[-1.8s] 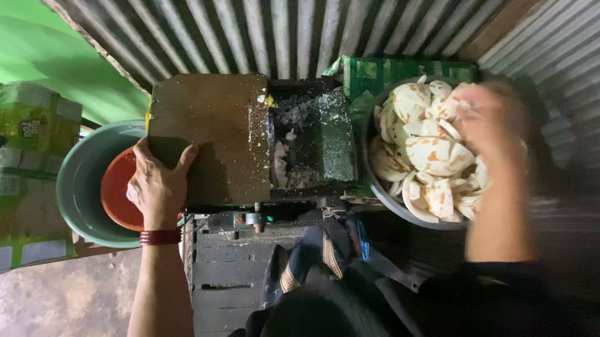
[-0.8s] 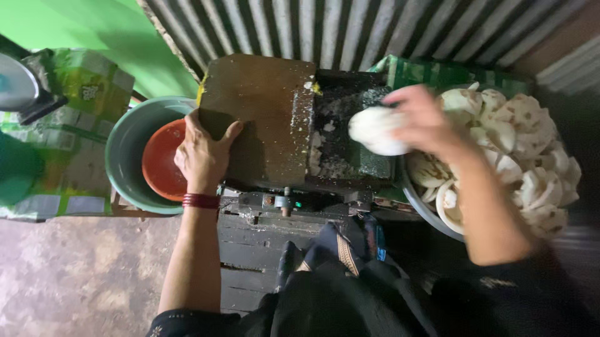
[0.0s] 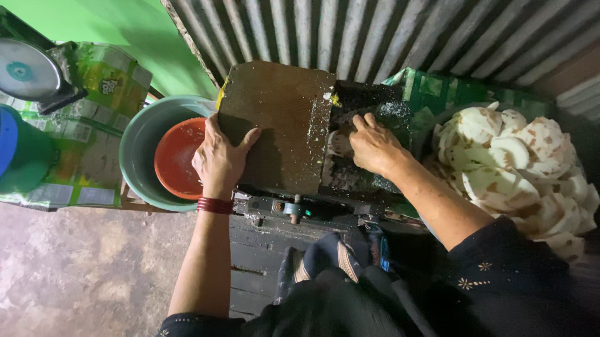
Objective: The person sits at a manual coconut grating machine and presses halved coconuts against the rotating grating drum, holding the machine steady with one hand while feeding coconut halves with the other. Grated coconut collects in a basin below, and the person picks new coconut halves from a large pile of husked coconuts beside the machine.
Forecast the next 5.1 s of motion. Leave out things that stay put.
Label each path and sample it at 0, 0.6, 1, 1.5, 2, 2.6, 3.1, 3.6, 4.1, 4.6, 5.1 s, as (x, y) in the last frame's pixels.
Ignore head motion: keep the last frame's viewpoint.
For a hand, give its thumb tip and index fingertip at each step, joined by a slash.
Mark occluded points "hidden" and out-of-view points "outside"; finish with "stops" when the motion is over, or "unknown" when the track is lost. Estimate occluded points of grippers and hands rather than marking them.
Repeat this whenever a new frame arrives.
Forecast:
right hand: (364, 151)/(364, 149) (354, 152)/(358, 149) (369, 155)/(362, 146) (364, 150)/(365, 150) (359, 150)/(360, 155) (360, 149)/(360, 148) (362, 151)/(364, 150) (362, 152)/(361, 155) (356, 155)/(354, 156) (350, 158)/(355, 139) (497, 210)/(525, 186)

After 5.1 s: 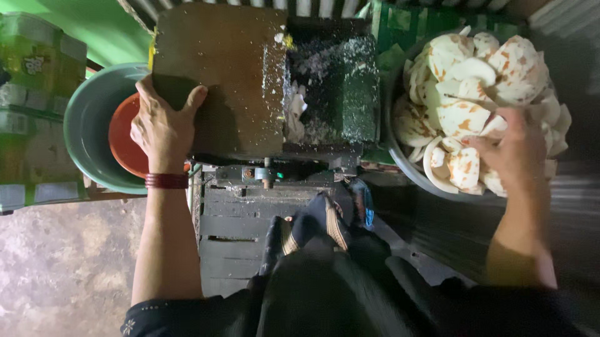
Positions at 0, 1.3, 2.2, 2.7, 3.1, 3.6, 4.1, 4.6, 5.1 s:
curved peeled coconut chunk: hidden (304, 82) (308, 119) (314, 116) (308, 119) (308, 117) (306, 103) stops
right hand: (468, 139)/(495, 110) (316, 91)/(323, 71) (322, 130)/(327, 112) (317, 129)/(321, 106) (321, 130)/(323, 106) (327, 128)/(327, 106) (328, 115)/(330, 103) (324, 116)/(318, 92) (329, 105)/(332, 103)

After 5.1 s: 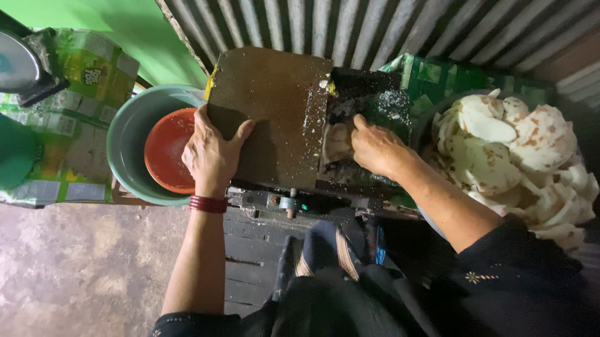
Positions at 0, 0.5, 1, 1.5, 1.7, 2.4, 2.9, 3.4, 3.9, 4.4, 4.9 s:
right hand: (360, 150)/(363, 148) (359, 147)/(363, 149) (355, 157)/(359, 150) (350, 156)/(353, 157) (349, 155)/(350, 156) (352, 149)/(354, 149) (348, 149)/(349, 151) (353, 154)/(350, 153) (349, 153)/(347, 154) (341, 154)/(341, 154) (475, 126)/(484, 107)

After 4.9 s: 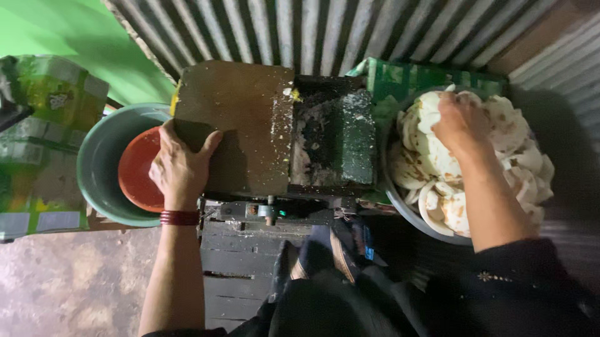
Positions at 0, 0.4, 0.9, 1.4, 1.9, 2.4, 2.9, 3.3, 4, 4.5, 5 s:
small white coconut slice: (436, 120) (318, 126) (312, 123) (309, 126) hidden hidden hidden hidden hidden hidden hidden
large brown-speckled coconut half: (503, 122) (503, 122) (503, 122) (503, 122) (503, 122) (503, 122) (509, 120) (331, 122) (312, 141) (315, 145) (310, 146)
right hand: (436, 120)/(441, 102) (329, 130)/(327, 132) (329, 128)/(325, 129) (324, 134)/(324, 134) (313, 131)/(315, 134) (489, 135)/(507, 83) (508, 115)/(508, 93) (334, 115)/(330, 100) (330, 158)/(335, 152) (327, 153)/(330, 139) (326, 158)/(332, 149)

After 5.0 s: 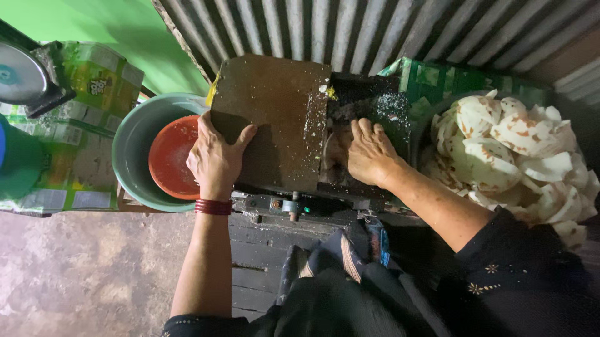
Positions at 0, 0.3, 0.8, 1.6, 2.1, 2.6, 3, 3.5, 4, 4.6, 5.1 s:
left hand: (255, 127)/(209, 112) (255, 127)/(210, 112) (255, 127)/(210, 113) (255, 125)/(210, 109) (256, 127)/(211, 114) (253, 123)/(207, 108) (250, 115)/(205, 105) (255, 125)/(206, 110) stops
right hand: (355, 159)/(361, 150) (358, 154)/(363, 144) (357, 156)/(364, 145) (366, 150)/(366, 141) (360, 156)/(361, 152) (357, 157)/(357, 154) (363, 148)/(361, 145) (359, 156)/(356, 155) (357, 154)/(355, 156) (356, 156)/(361, 161) (350, 151)/(351, 153)

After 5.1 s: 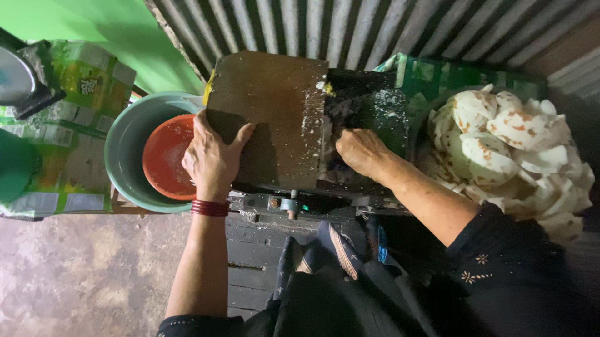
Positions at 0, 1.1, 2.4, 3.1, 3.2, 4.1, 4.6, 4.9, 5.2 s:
brown-speckled coconut wedge: (526, 129) (477, 115) (337, 128) stops
right hand: (348, 147)/(349, 149) (434, 124)/(426, 112) (358, 148)/(358, 127) (362, 158)/(364, 155) (357, 151)/(355, 141) (352, 149)/(354, 143) (359, 146)/(358, 123) (359, 143)/(359, 137) (356, 144)/(359, 142)

